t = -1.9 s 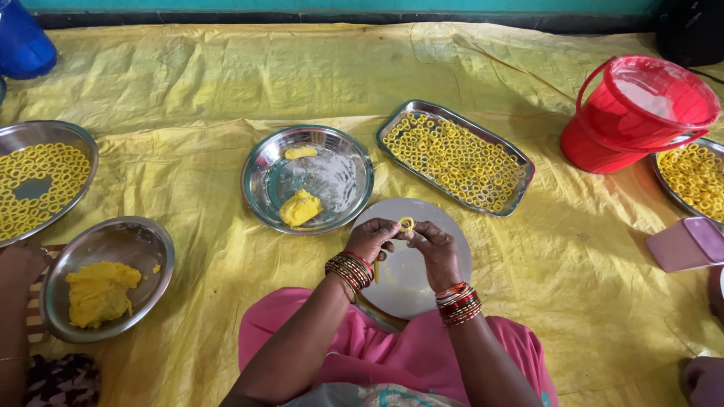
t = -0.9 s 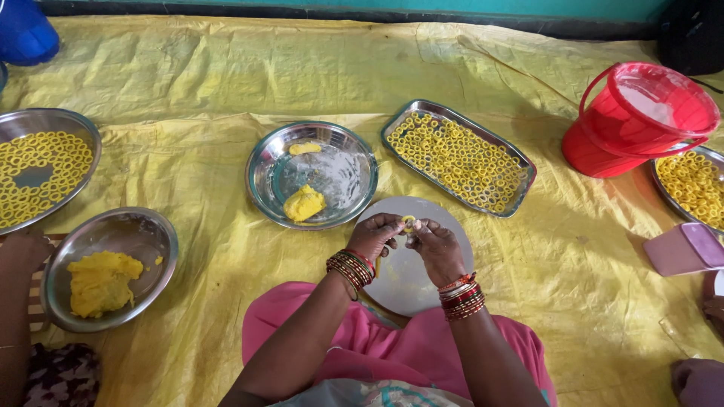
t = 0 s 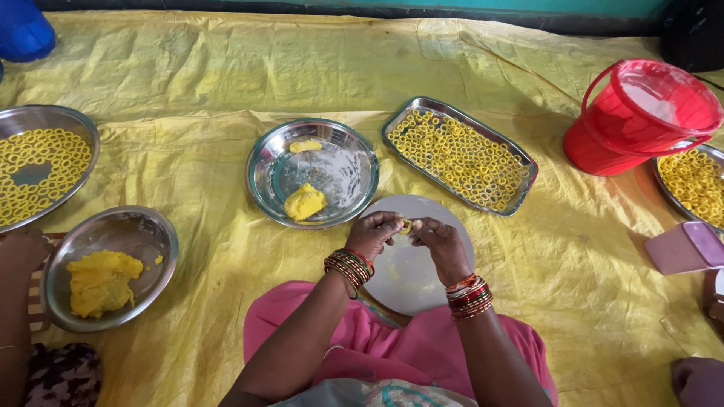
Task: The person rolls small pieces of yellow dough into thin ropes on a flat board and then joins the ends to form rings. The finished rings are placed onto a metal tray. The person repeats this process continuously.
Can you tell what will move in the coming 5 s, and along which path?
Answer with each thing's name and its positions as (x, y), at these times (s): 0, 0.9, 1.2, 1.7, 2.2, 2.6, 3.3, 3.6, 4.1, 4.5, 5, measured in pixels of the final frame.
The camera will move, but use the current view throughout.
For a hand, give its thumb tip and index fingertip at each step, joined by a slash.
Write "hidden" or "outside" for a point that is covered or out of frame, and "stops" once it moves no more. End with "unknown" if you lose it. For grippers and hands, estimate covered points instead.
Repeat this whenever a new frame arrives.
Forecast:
yellow dough rope: (377, 265) (372, 265) (371, 265) (369, 266) (357, 273) (350, 263) (369, 248) (366, 256) (386, 235) (390, 228) (392, 235)
yellow dough ring: (405, 226) (406, 231) (405, 227) (406, 227) (402, 248) hidden hidden hidden hidden hidden hidden
left hand: (400, 223)/(401, 220) (400, 225)/(402, 222) (400, 225)/(401, 223) (396, 225)/(398, 225) (374, 232)/(377, 232) (362, 231)/(365, 231) (367, 215)/(381, 226) (368, 218)/(382, 228) (380, 238)/(381, 234) (382, 233)/(382, 222) (394, 245)/(392, 234)
right hand: (419, 225)/(412, 230) (417, 224)/(413, 229) (425, 219)/(413, 225) (415, 229)/(410, 227) (409, 251)/(404, 244) (475, 177)/(474, 174) (403, 250)/(402, 229) (385, 249)/(380, 235) (399, 246)/(403, 234) (412, 236)/(405, 239) (407, 231)/(399, 227)

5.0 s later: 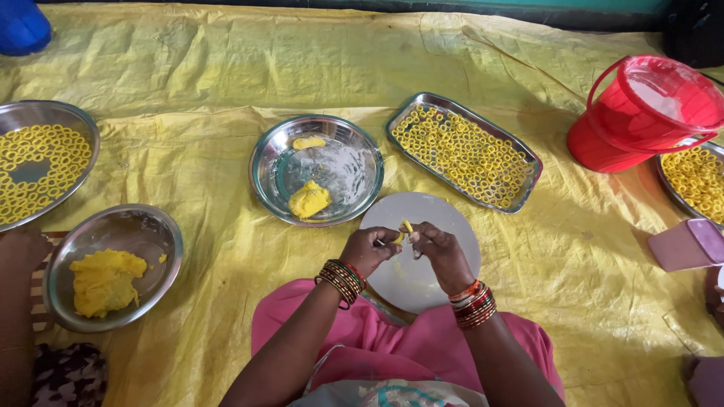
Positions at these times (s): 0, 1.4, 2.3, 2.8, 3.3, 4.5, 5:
yellow dough rope: (397, 239) (386, 232) (388, 232) (390, 235) (388, 236) (399, 256) (400, 245)
yellow dough ring: (408, 227) (426, 230) (435, 225) (438, 225) (415, 258) hidden hidden
left hand: (399, 249)/(397, 238) (382, 233)/(388, 235) (383, 234)/(388, 236) (383, 235)/(387, 238) (384, 237)/(387, 241) (396, 244)/(400, 237) (396, 251)/(397, 243)
right hand: (413, 236)/(405, 232) (428, 237)/(428, 237) (437, 231)/(435, 232) (442, 228)/(441, 231) (426, 257)/(418, 251) (411, 258)/(406, 249) (415, 261)/(412, 243)

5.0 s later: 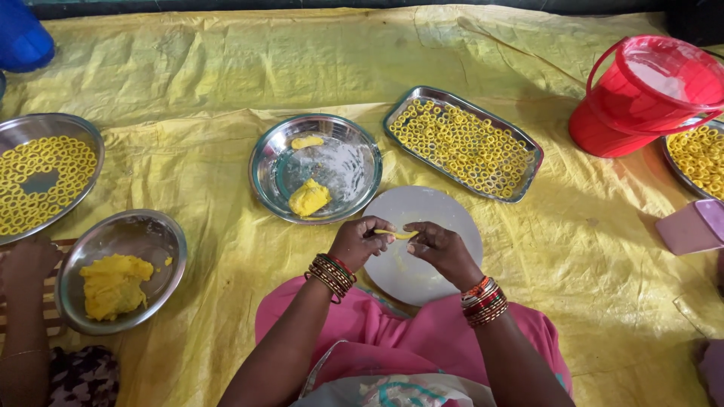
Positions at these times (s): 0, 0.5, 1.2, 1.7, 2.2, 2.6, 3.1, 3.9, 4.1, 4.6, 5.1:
yellow dough rope: (395, 234) (398, 239) (400, 241) (431, 243) (414, 249) hidden hidden (409, 260) (401, 262) (416, 259) (416, 261)
left hand: (390, 240)/(391, 233) (388, 235)/(391, 231) (393, 237)/(396, 229) (372, 251)/(366, 247) (381, 290)/(369, 240) (382, 293)/(373, 242) stops
right hand: (410, 249)/(406, 231) (409, 253)/(407, 247) (411, 251)/(408, 246) (436, 248)/(438, 238) (432, 243)/(442, 222) (374, 229)/(382, 207) (397, 256)/(408, 231) (419, 236)/(431, 212) (395, 238)/(404, 213) (418, 227)/(427, 208) (420, 239)/(426, 215)

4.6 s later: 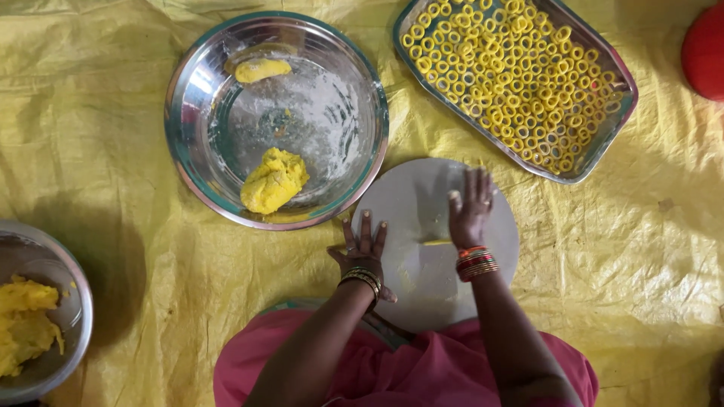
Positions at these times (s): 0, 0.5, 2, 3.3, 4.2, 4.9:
yellow dough rope: (438, 242) (438, 245) (446, 216) hidden hidden hidden
right hand: (446, 194)/(465, 166) (447, 214)/(461, 180) (452, 158)/(480, 131) (397, 211)/(411, 172) (411, 199)/(426, 160) (410, 186)/(430, 150)

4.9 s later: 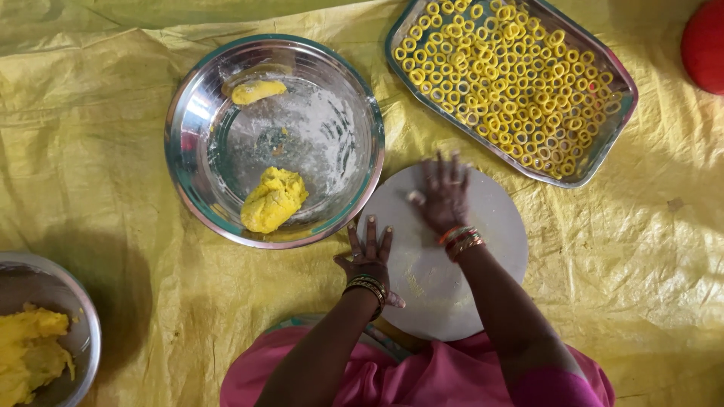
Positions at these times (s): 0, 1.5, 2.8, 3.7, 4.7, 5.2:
yellow dough rope: hidden hidden (459, 213) hidden (436, 220) (448, 225)
right hand: (407, 191)/(425, 154) (409, 215)/(424, 177) (468, 166)/(492, 133) (398, 250)/(400, 206) (438, 217)/(456, 176) (456, 188)/(480, 153)

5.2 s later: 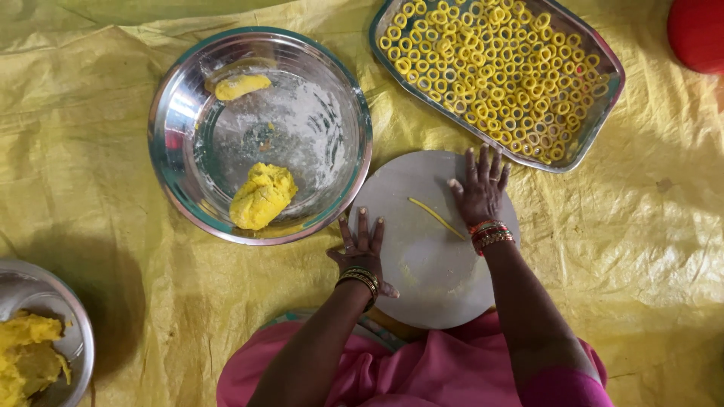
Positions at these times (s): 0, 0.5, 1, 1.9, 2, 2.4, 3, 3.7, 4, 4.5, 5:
yellow dough rope: (437, 217) (437, 210) (438, 203) (428, 280) (427, 286) (429, 307) (437, 318) (412, 278) (408, 279) stops
left hand: (396, 297)/(380, 217) (396, 296)/(380, 217) (394, 282)/(378, 218) (423, 291)/(426, 273) (418, 300)/(422, 283) (424, 321)/(410, 302) (431, 328)/(428, 311) (405, 297)/(412, 280) (402, 297)/(410, 280) (404, 295)/(414, 279) (400, 295)/(400, 257)
right hand: (444, 180)/(466, 144) (393, 243)/(393, 202) (454, 223)/(458, 211) (453, 317)/(441, 294) (449, 320)/(440, 302) (478, 336)/(462, 327) (450, 351)/(459, 334) (467, 324)/(459, 313) (469, 324)/(453, 314) (476, 314)/(475, 309) (488, 322)/(470, 314)

